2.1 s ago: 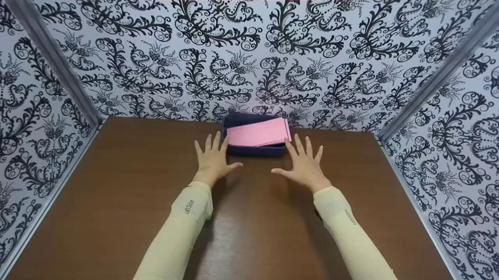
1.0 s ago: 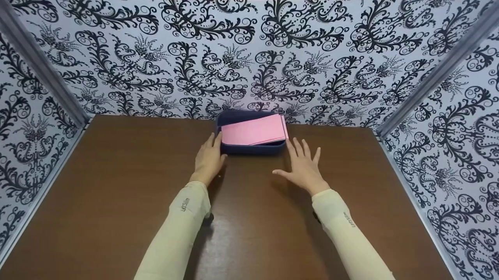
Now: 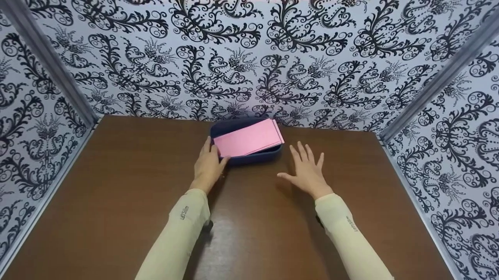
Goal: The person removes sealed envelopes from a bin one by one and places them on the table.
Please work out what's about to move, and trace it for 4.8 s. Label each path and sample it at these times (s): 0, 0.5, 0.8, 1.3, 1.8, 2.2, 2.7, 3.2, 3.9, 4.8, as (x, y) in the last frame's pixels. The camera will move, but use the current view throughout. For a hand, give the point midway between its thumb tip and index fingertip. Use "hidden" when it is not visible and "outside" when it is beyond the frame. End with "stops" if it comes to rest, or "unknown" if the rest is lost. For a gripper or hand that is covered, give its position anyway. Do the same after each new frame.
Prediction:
dark blue plastic bin: (246, 142) (237, 146) (228, 149) (213, 158) (195, 167) (176, 173) (156, 180) (146, 184) stops
pink envelope: (247, 139) (238, 144) (230, 146) (215, 155) (196, 164) (178, 172) (158, 178) (149, 180) stops
left hand: (225, 158) (215, 165) (207, 169) (189, 180) (171, 192) (153, 203) (132, 212) (117, 207) (90, 179) (93, 189)

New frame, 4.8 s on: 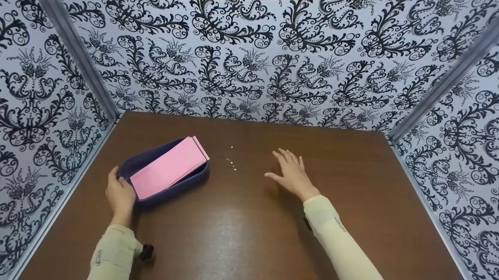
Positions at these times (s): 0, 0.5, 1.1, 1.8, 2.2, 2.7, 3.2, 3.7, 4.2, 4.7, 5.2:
right hand: (271, 164) (254, 166) (232, 167) (214, 165) (207, 164) (205, 164) (203, 164) (202, 166) (201, 166) (199, 157) (199, 160)

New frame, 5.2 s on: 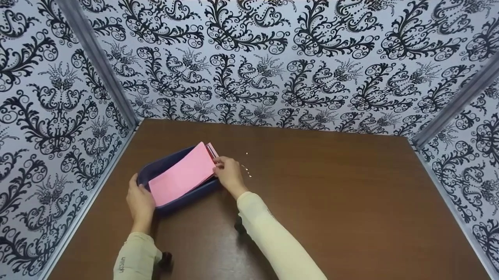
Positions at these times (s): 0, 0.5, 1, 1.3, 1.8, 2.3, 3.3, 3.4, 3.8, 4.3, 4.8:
pink envelope: (183, 177) (186, 174) (190, 172) (197, 169) (206, 165) (216, 161) (246, 141) (249, 139) (259, 136) (268, 139) (269, 138)
right hand: (215, 167) (217, 169) (222, 167) (228, 165) (237, 161) (249, 158) (278, 147) (282, 146) (291, 144) (297, 145) (298, 145)

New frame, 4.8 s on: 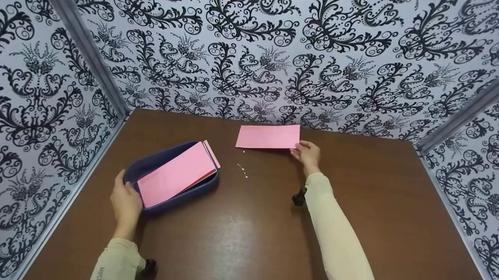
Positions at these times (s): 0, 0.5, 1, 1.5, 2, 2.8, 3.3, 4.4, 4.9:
right hand: (299, 145) (299, 145) (304, 147) (307, 147) (305, 148) (282, 152) (266, 154) (224, 160) (218, 163)

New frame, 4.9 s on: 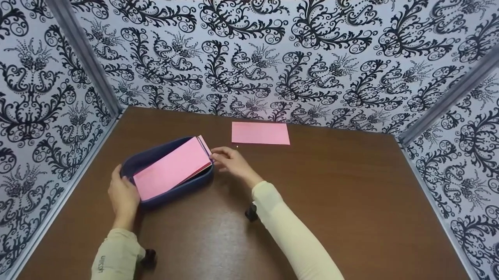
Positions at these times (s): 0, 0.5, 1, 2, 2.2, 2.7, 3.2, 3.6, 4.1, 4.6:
pink envelope: (172, 169) (171, 170) (171, 169) (171, 169) (171, 167) (184, 157) (197, 157) (207, 151) (221, 144) (234, 142)
right hand: (214, 156) (211, 156) (208, 154) (205, 161) (205, 160) (219, 156) (232, 155) (242, 152) (255, 151) (268, 151)

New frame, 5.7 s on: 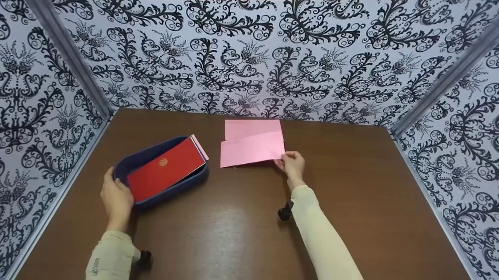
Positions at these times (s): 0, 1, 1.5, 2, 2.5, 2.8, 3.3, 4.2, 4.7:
right hand: (284, 157) (287, 162) (285, 159) (287, 159) (289, 160) (291, 161) (293, 161) (297, 162) (298, 162)

